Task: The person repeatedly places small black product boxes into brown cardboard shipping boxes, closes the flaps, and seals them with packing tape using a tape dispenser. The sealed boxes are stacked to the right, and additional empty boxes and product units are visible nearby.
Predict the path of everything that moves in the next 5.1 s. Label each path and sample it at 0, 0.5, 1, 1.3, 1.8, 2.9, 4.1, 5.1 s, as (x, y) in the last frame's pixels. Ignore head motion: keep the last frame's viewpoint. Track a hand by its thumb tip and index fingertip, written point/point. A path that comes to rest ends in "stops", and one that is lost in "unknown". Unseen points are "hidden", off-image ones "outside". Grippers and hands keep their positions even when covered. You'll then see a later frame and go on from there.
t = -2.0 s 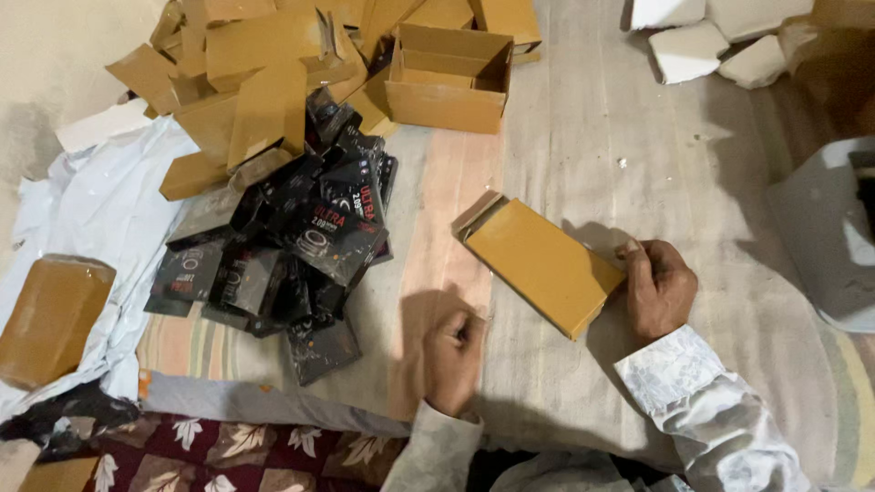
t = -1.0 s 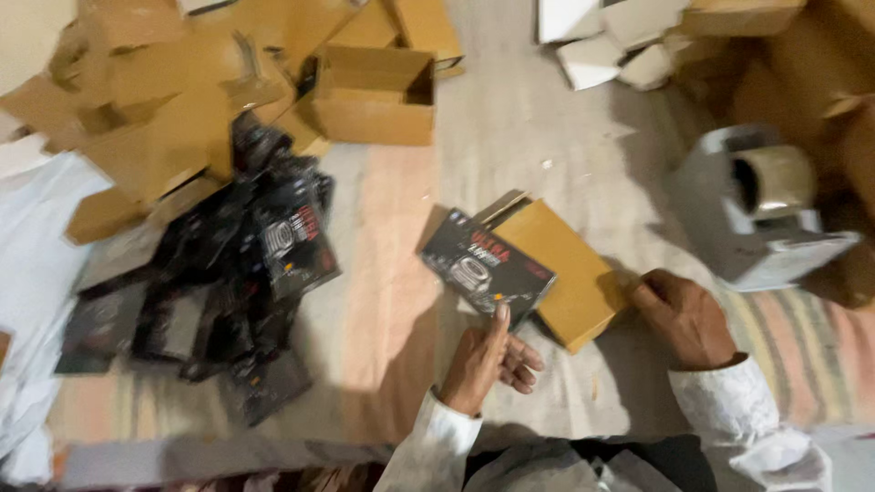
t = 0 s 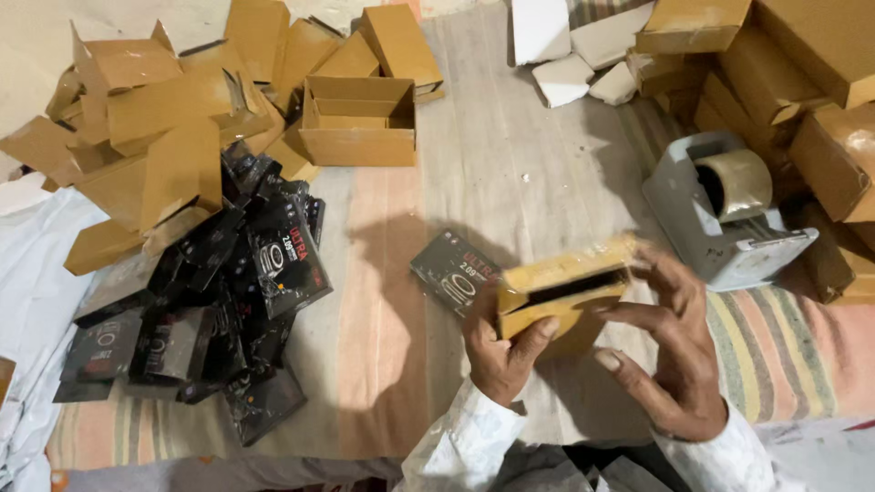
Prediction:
flat brown cardboard shipping box: (563, 301) (555, 318) (560, 321) (549, 349) (495, 452) (538, 297) (539, 294) (534, 302)
black Ultra smartwatch box: (465, 277) (465, 277) (465, 277) (465, 277) (466, 281) (687, 157) (529, 275) hidden
left hand: (553, 317)/(526, 283) (529, 348)/(497, 308) (511, 314)/(531, 297) (465, 351)/(515, 320) (409, 436)/(451, 403) (460, 262)/(493, 248) (485, 273)/(478, 256) (481, 269)/(495, 251)
right hand: (598, 349)/(608, 308) (589, 304)/(571, 274) (584, 329)/(574, 273) (613, 308)/(557, 277) (461, 302)/(484, 236) (714, 198)/(734, 177) (573, 272)/(580, 226) (581, 274)/(560, 260)

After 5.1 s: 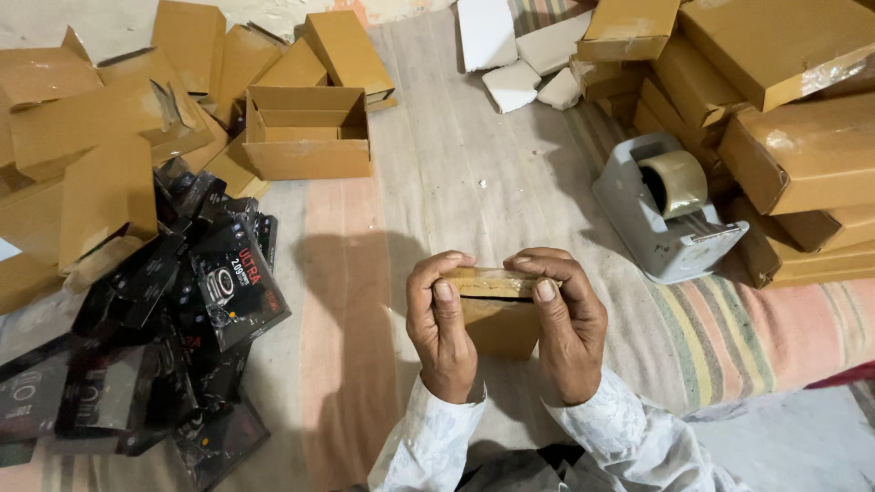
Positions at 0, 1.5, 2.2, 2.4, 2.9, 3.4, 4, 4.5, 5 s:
flat brown cardboard shipping box: (498, 312) (535, 265) (499, 280) (499, 280) (499, 280) (499, 280) (499, 280) (499, 280) (490, 283)
strip of clear packing tape: hidden hidden hidden hidden hidden (704, 222) (708, 235) (703, 249) (671, 290)
left hand: (444, 284)/(457, 264) (570, 307)/(562, 229) (612, 274)/(578, 226) (588, 274)/(578, 227) (654, 279)/(601, 211) (669, 277)/(603, 214) (664, 274)/(596, 228) (664, 279)/(602, 224) (616, 275)/(576, 211)
right hand: (542, 283)/(521, 270) (638, 305)/(603, 268) (704, 234)/(722, 198) (692, 240)/(726, 200) (699, 222)/(730, 186) (725, 225)/(733, 210) (735, 247)/(740, 245) (724, 266)/(720, 271) (682, 305)/(678, 306)

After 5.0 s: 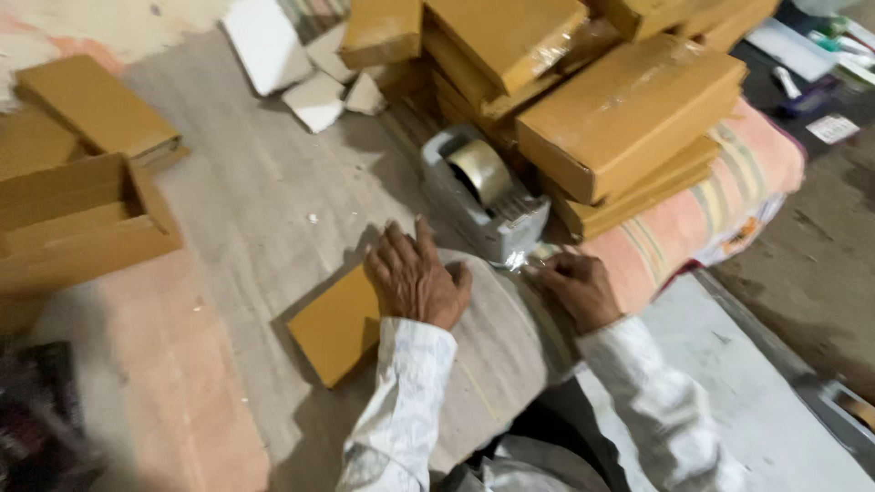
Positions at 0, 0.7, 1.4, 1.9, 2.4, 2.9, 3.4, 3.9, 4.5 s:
flat brown cardboard shipping box: (350, 317) (345, 353) (319, 354) (305, 334) (282, 331) (289, 340) (275, 353) (312, 339) (290, 331)
strip of clear packing tape: (522, 260) (405, 321) (367, 299) (293, 302) (254, 304) (256, 332) (257, 351) hidden hidden
left hand: (469, 265)/(410, 215) (419, 374)/(352, 291) (394, 336)/(280, 293) (313, 335)/(211, 318) (278, 343)/(208, 316) (235, 348)/(226, 361) (190, 374)/(162, 353) (336, 363)/(267, 360) (214, 340)/(193, 323)
right hand: (534, 272)/(532, 273) (402, 318)/(390, 252) (375, 372)/(386, 281) (329, 313)/(312, 273) (287, 317)/(280, 276) (270, 338)/(277, 315) (298, 321)/(284, 298) (344, 300)/(311, 331) (329, 250)/(334, 252)

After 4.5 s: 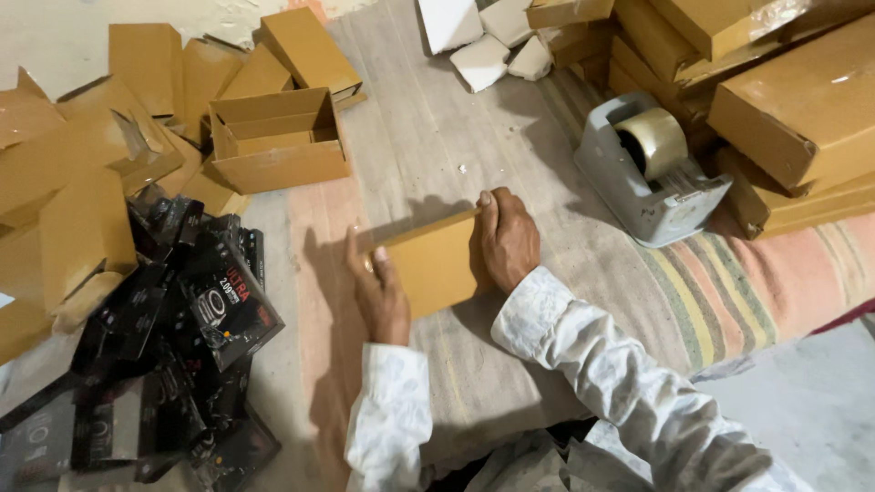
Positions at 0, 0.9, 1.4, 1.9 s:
flat brown cardboard shipping box: (432, 267) (448, 246) stops
left hand: (381, 252)/(363, 238) (435, 223)/(421, 225) stops
right hand: (489, 196)/(488, 203) (444, 228)/(459, 213) (446, 230)/(462, 214) (454, 231)/(461, 214)

